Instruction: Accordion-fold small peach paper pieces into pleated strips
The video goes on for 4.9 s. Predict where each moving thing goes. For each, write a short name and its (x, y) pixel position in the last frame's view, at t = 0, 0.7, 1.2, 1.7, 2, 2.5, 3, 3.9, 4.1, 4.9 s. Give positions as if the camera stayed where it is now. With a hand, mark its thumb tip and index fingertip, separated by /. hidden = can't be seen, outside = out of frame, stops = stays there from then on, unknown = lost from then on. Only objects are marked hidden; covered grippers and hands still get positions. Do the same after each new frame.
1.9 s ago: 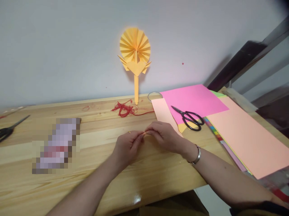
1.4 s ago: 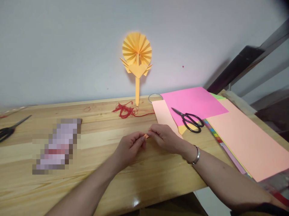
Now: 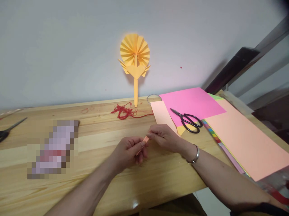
small pleated peach paper: (144, 143) (135, 131) (137, 125) (138, 125) (138, 125) (139, 125) (139, 128) stops
left hand: (149, 142)/(146, 154) (142, 134)/(143, 134) (142, 131)/(145, 128) (143, 133)/(145, 131) (143, 133)/(143, 129) (143, 132)/(143, 129) (141, 131)/(142, 134) (147, 135)/(148, 136) (145, 134)/(147, 137) (143, 132)/(145, 133)
right hand: (148, 135)/(154, 140) (141, 129)/(141, 132) (135, 127)/(135, 127) (137, 125)/(138, 129) (138, 125)/(139, 130) (138, 124)/(138, 128) (138, 124)/(137, 128) (141, 126)/(138, 127) (140, 127)/(139, 128) (143, 125)/(139, 126)

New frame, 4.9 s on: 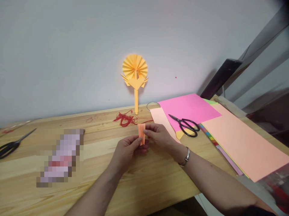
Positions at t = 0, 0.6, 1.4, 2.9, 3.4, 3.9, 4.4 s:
small pleated peach paper: (142, 134) (140, 129) (132, 124) (135, 129) (138, 128) (136, 127) (135, 128)
left hand: (144, 137)/(146, 138) (140, 134)/(140, 134) (132, 129)/(132, 129) (138, 134)/(139, 133) (142, 137)/(141, 135) (140, 135)/(141, 136) (136, 133)/(139, 134)
right hand: (144, 131)/(141, 132) (144, 127)/(142, 127) (138, 121)/(135, 121) (135, 129)/(136, 131) (135, 129)/(139, 134) (135, 130)/(137, 135) (135, 128)/(135, 131)

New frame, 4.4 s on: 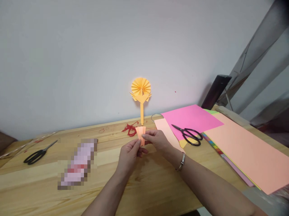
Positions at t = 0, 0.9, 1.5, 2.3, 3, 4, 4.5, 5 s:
small pleated peach paper: (141, 136) (140, 134) (140, 134) (141, 134) (141, 134) (138, 136) (136, 140) (136, 140)
left hand: (143, 140)/(145, 142) (139, 138)/(141, 141) (140, 139)/(141, 142) (141, 139)/(141, 141) (140, 138)/(140, 135) (132, 140)/(133, 133) (129, 143)/(132, 137) (129, 141)/(131, 137)
right hand: (142, 135)/(142, 138) (144, 133)/(144, 137) (143, 133)/(144, 137) (143, 133)/(142, 135) (144, 133)/(143, 135) (144, 135)/(141, 134) (147, 138)/(140, 138) (147, 138)/(141, 138)

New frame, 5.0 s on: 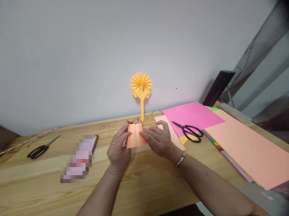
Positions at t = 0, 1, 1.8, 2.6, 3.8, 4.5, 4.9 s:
small pleated peach paper: (136, 136) (146, 136) (139, 131) (142, 132) (144, 133) (144, 134) (144, 140)
left hand: (130, 137)/(131, 133) (144, 138)/(144, 135) (142, 136)/(139, 134) (143, 136)/(144, 135) (143, 138)/(144, 145) (145, 140)/(146, 145) (146, 139)/(148, 145)
right hand: (148, 134)/(141, 134) (147, 135)/(143, 133) (143, 132)/(143, 134) (143, 134)/(142, 135) (142, 132)/(145, 136) (144, 130)/(146, 135) (143, 135)/(146, 138)

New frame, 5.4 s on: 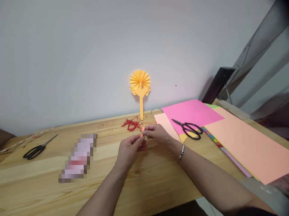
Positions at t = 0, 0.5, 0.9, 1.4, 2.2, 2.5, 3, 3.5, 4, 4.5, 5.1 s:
left hand: (146, 137)/(146, 137) (145, 137)/(145, 139) (146, 137)/(146, 140) (146, 136)/(147, 143) (143, 138)/(141, 141) (143, 139)/(140, 142) (142, 139)/(140, 142) (144, 138)/(142, 142) (144, 137)/(143, 142) (144, 137)/(145, 141) (143, 136)/(146, 139)

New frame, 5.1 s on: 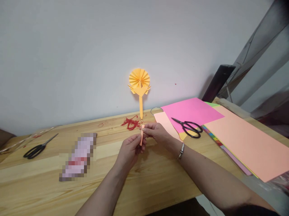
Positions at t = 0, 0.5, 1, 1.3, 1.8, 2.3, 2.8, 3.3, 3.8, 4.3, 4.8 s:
left hand: (143, 135)/(145, 138) (143, 134)/(145, 135) (142, 133)/(145, 135) (142, 134)/(144, 135) (143, 134)/(144, 137) (144, 135)/(144, 137) (143, 135)/(145, 136) (143, 134)/(145, 136) (142, 134)/(145, 137) (140, 134)/(141, 133) (139, 134)/(137, 134)

